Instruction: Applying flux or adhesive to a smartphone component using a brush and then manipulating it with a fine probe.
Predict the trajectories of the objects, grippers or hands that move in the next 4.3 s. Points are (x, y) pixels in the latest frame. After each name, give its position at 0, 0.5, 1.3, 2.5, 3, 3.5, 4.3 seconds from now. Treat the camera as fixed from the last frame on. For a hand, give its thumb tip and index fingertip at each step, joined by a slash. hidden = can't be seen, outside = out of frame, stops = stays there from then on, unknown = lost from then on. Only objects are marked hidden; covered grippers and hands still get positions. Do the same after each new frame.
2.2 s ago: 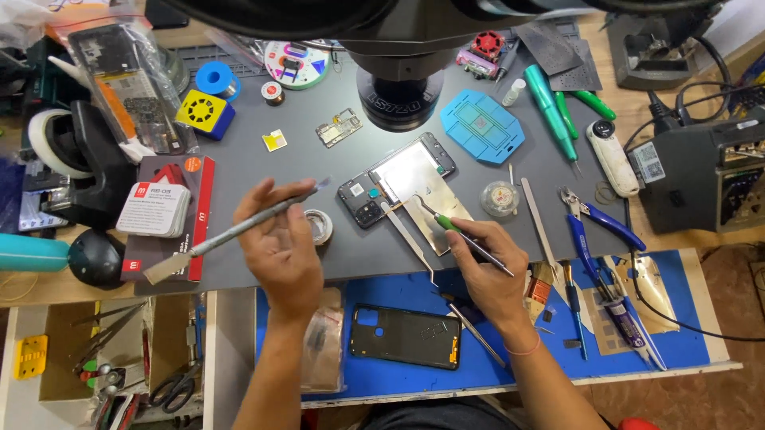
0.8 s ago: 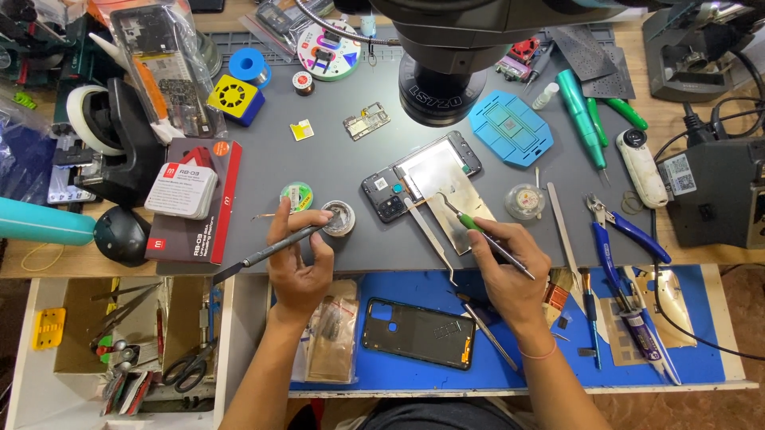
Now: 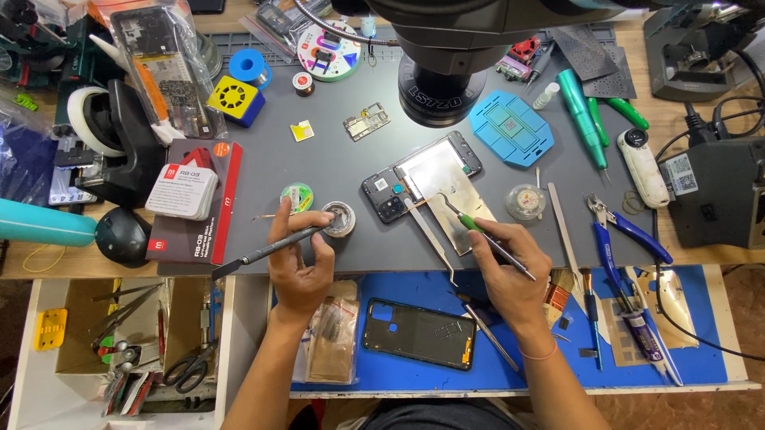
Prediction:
grey-handled brush with blade tip: (275, 247) (275, 247) (269, 242) (362, 199) (361, 192) (363, 191) (365, 187)
fine metal probe with green grip: (486, 238) (487, 237) (487, 237) (507, 229) (503, 233) (501, 232) (496, 226)
left hand: (319, 233)/(291, 199) (318, 233)/(289, 199) (314, 232)/(285, 197) (397, 204)/(381, 171) (398, 201)/(383, 169) stops
right hand: (470, 228)/(477, 217) (470, 228)/(477, 217) (470, 228)/(476, 217) (490, 224)/(496, 212) (484, 225)/(489, 215) (480, 227)/(485, 215) (477, 222)/(482, 210)

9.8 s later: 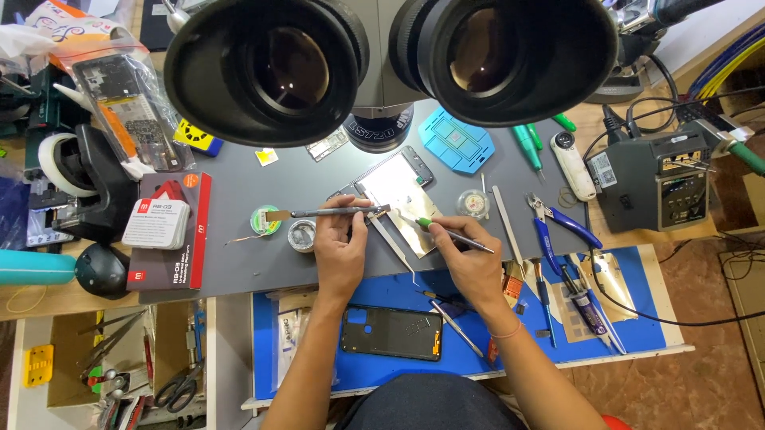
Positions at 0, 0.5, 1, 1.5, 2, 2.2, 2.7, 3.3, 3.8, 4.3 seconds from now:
fine metal probe with green grip: (445, 231) (443, 232) (439, 236) (438, 242) stops
right hand: (429, 225)/(432, 220) (426, 227)/(430, 223) (425, 231)/(428, 223) (423, 241)/(421, 227) (422, 242)/(418, 232) stops

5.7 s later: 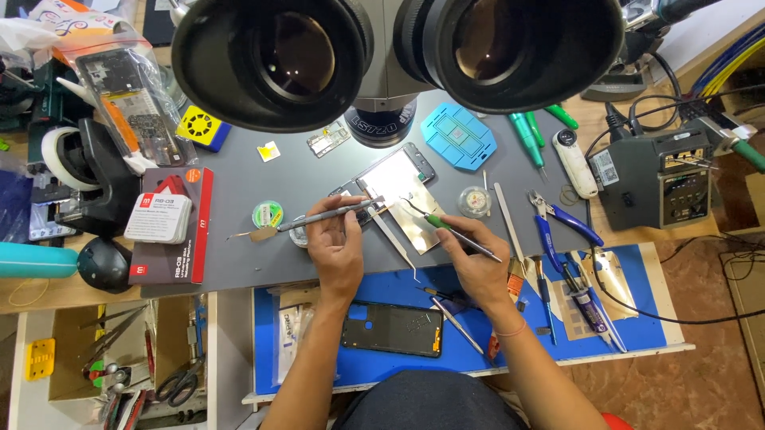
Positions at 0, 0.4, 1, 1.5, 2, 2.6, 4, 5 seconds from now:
grey-handled brush with blade tip: (318, 217) (319, 219) (321, 217) (327, 217) (323, 219) (336, 243) (254, 217) (254, 217)
fine metal probe with green grip: (452, 231) (455, 228) (449, 229) (450, 229) (448, 230) (457, 226) (457, 232) (435, 193)
opened smartphone with silver foil sheet: (384, 183) (384, 183) (384, 183) (384, 183) (384, 183) (384, 183) (387, 185) (379, 167)
left hand: (352, 215)/(340, 199) (354, 217)/(345, 202) (355, 219)/(345, 202) (361, 219)/(352, 204) (357, 217)/(349, 206) (345, 238)/(345, 214) (364, 225)/(347, 181) (363, 199)/(342, 160)
right hand: (436, 228)/(440, 215) (437, 221)/(440, 215) (433, 220)/(437, 214) (433, 220)/(438, 214) (431, 224)/(436, 218) (446, 221)/(448, 209) (434, 238)/(437, 219) (405, 221)/(421, 181)

